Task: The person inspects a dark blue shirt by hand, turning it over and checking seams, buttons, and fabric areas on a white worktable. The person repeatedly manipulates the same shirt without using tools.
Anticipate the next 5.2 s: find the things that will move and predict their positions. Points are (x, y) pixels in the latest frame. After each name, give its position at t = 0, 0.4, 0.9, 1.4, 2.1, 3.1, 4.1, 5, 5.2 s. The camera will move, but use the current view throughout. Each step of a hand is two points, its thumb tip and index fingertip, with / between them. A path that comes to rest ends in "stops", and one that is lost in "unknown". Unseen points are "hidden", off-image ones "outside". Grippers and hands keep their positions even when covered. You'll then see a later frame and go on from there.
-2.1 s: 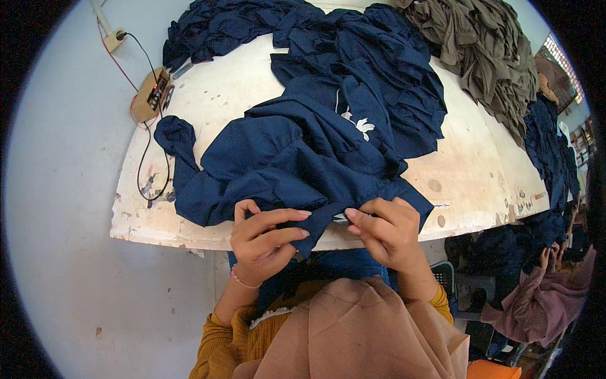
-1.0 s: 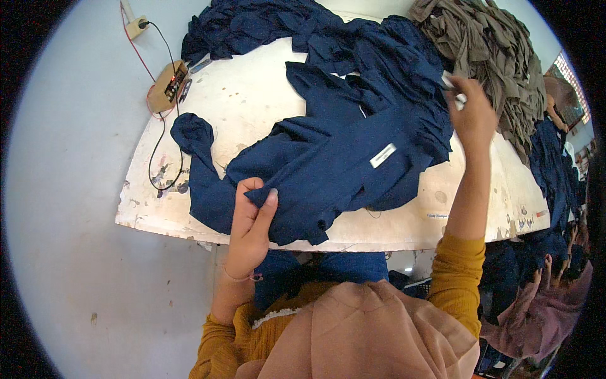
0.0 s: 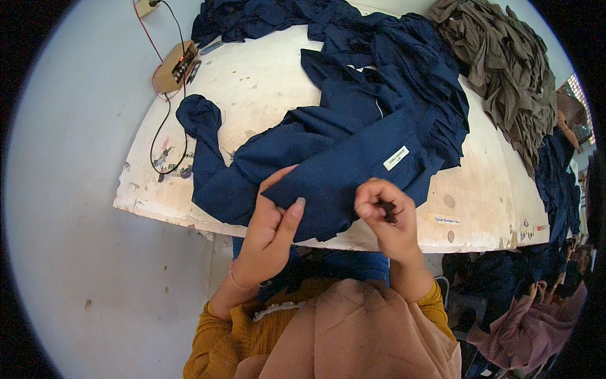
dark blue shirt: (322, 159) (324, 160) (323, 159) (323, 159) (319, 160) (315, 169) (312, 172) (321, 158) (320, 155)
small thread snips: (386, 209) (338, 212) (332, 214) (326, 217) (331, 266) (366, 225) (381, 224) (388, 198) (382, 211)
left hand: (300, 203)/(292, 166) (298, 201)/(289, 164) (298, 202)/(289, 165) (295, 200)/(293, 167) (281, 187)/(288, 166) (316, 211)/(293, 190) (239, 224)/(235, 201) (336, 216)/(335, 186) (327, 220)/(331, 201)
right hand: (350, 215)/(352, 204) (336, 225)/(340, 207) (335, 226)/(336, 212) (329, 229)/(329, 214) (320, 264)/(318, 245) (363, 228)/(354, 205) (367, 217)/(368, 201) (361, 202)/(356, 198) (360, 214)/(362, 198)

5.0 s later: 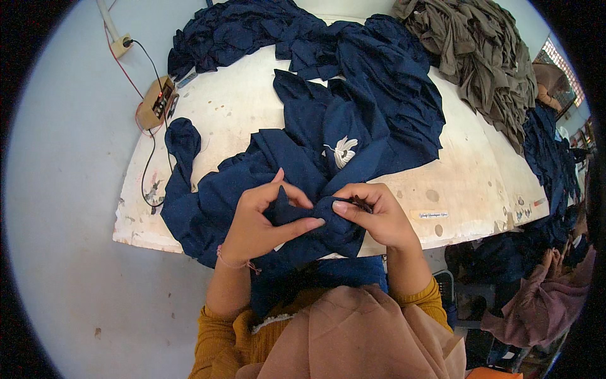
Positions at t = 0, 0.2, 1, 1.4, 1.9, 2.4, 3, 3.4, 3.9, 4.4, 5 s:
dark blue shirt: (289, 175) (286, 173) (301, 155) (289, 163) (287, 166) (289, 167) (286, 167) (292, 164) (300, 164) (299, 168) (294, 167)
small thread snips: (358, 203) (354, 217) (494, 169) (386, 206) (306, 233) (296, 218) (286, 238) (327, 221) (330, 229) (335, 226) (351, 187)
left hand: (311, 227)/(306, 199) (301, 232)/(302, 214) (180, 214)/(184, 196) (244, 263)/(253, 244) (244, 218)/(259, 216) (248, 224)/(262, 227) (248, 227)/(260, 231) (236, 219)/(244, 219) (254, 220)/(261, 227) (267, 248)/(271, 264) (254, 229)/(259, 214)
right hand: (331, 211)/(327, 208) (334, 222)/(332, 207) (481, 176)/(490, 162) (377, 212)/(368, 192) (301, 229)/(293, 210) (292, 231)/(282, 213) (286, 236)/(275, 222) (311, 224)/(318, 212) (327, 220)/(323, 211) (332, 221)/(325, 212) (331, 193)/(329, 187)

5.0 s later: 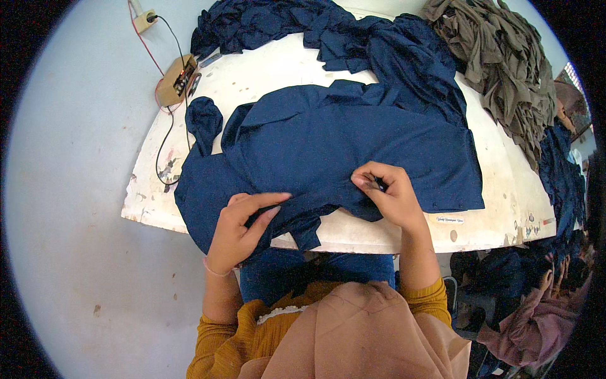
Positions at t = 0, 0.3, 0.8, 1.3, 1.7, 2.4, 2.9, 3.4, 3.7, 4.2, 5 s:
dark blue shirt: (322, 156) (315, 156) (309, 155) (311, 154) (321, 163) stops
small thread snips: (376, 183) (337, 186) (307, 202) (359, 199) (361, 229) (362, 224) (341, 226) (343, 224) (353, 235) (342, 219) (341, 222)
left hand: (274, 216)/(282, 201) (273, 203)/(269, 170) (276, 201)/(271, 167) (269, 212)/(271, 195) (319, 224)/(336, 236) (302, 219)/(324, 237) (304, 221)/(324, 235) (303, 218)/(318, 242) (302, 215)/(325, 233) (301, 213)/(320, 230) (311, 222)/(320, 229)
right hand: (356, 187)/(354, 181) (328, 197)/(337, 167) (300, 215)/(307, 185) (355, 203)/(352, 190) (360, 230)/(353, 213) (349, 238)/(353, 214) (342, 237)/(345, 220) (346, 234)/(348, 218) (346, 237)/(336, 224) (345, 233)/(343, 211) (338, 235)/(335, 216)

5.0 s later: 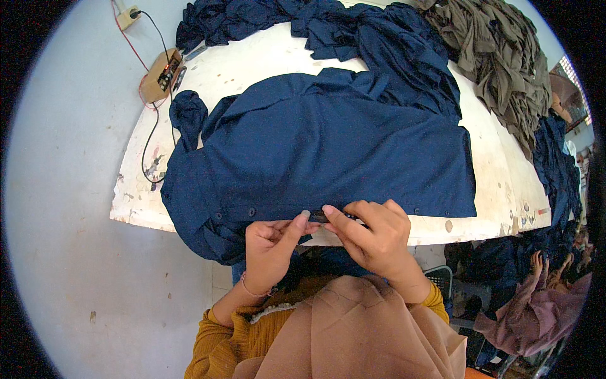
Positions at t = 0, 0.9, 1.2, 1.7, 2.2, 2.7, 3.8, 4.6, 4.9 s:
small thread snips: (331, 216) (354, 219) (360, 199) (359, 202) (364, 217) (345, 242) (349, 225) (337, 207) (346, 210)
left hand: (301, 216)/(310, 223) (289, 219)/(295, 220) (296, 205)/(295, 190) (271, 189)/(275, 183) (301, 226)/(292, 216) (308, 212)/(320, 221) (269, 174)/(276, 176) (308, 195)/(310, 193) (285, 174)/(289, 172)
right hand: (329, 229)/(325, 209) (348, 219)/(339, 201) (355, 208)/(342, 191) (353, 205)/(344, 191) (355, 210)/(354, 192) (338, 236)/(337, 223) (341, 227)/(346, 209) (333, 219)/(332, 201) (336, 223)/(345, 197)

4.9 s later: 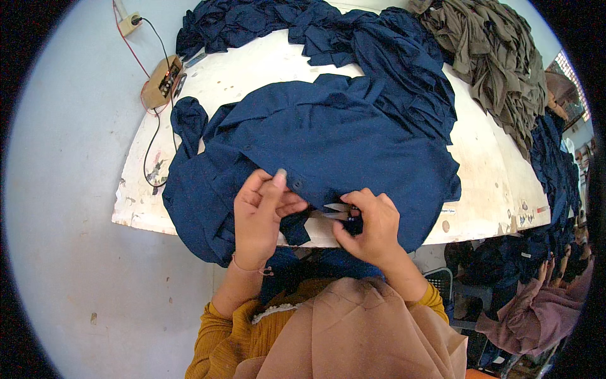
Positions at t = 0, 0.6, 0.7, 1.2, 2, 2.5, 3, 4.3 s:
small thread snips: (343, 211) (343, 210) (341, 214) (347, 207) (338, 213) (339, 209) (336, 213) (365, 189)
left hand: (282, 177)/(286, 175) (312, 192)/(314, 189) (313, 194)/(315, 190) (314, 196)/(316, 191) (318, 201)/(320, 201) (318, 200)/(321, 201) (315, 198)/(320, 196) (317, 208)/(317, 202)
right hand: (333, 225)/(341, 198) (339, 222)/(344, 201) (336, 224)/(336, 206) (339, 216)/(342, 197) (339, 225)/(339, 205) (340, 221)/(339, 205) (336, 225)/(335, 206) (335, 189)/(342, 192)

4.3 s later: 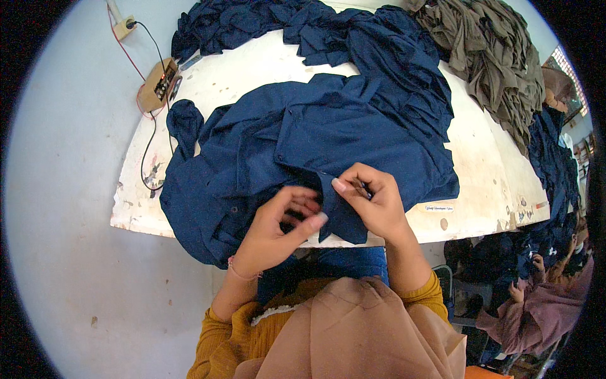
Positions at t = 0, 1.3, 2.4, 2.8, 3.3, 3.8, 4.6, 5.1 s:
dark blue shirt: (308, 161) (310, 160) (298, 165) (292, 165) (295, 158) (295, 164) stops
small thread snips: (362, 189) (348, 212) (393, 213) (377, 208) (367, 208) (401, 189) (323, 206) (349, 210)
left hand: (314, 209)/(314, 202) (319, 216)/(321, 208) (170, 186)/(170, 183) (142, 175)/(136, 168) (259, 202)/(273, 203) (251, 186)/(237, 198) (265, 191)/(263, 200) (282, 210)/(268, 212)
right hand: (332, 189)/(338, 192) (328, 221)/(341, 199) (381, 215)/(374, 206) (356, 209)/(354, 200) (355, 218)/(350, 201) (376, 192)/(378, 192) (314, 218)/(331, 204) (327, 215)/(331, 196)

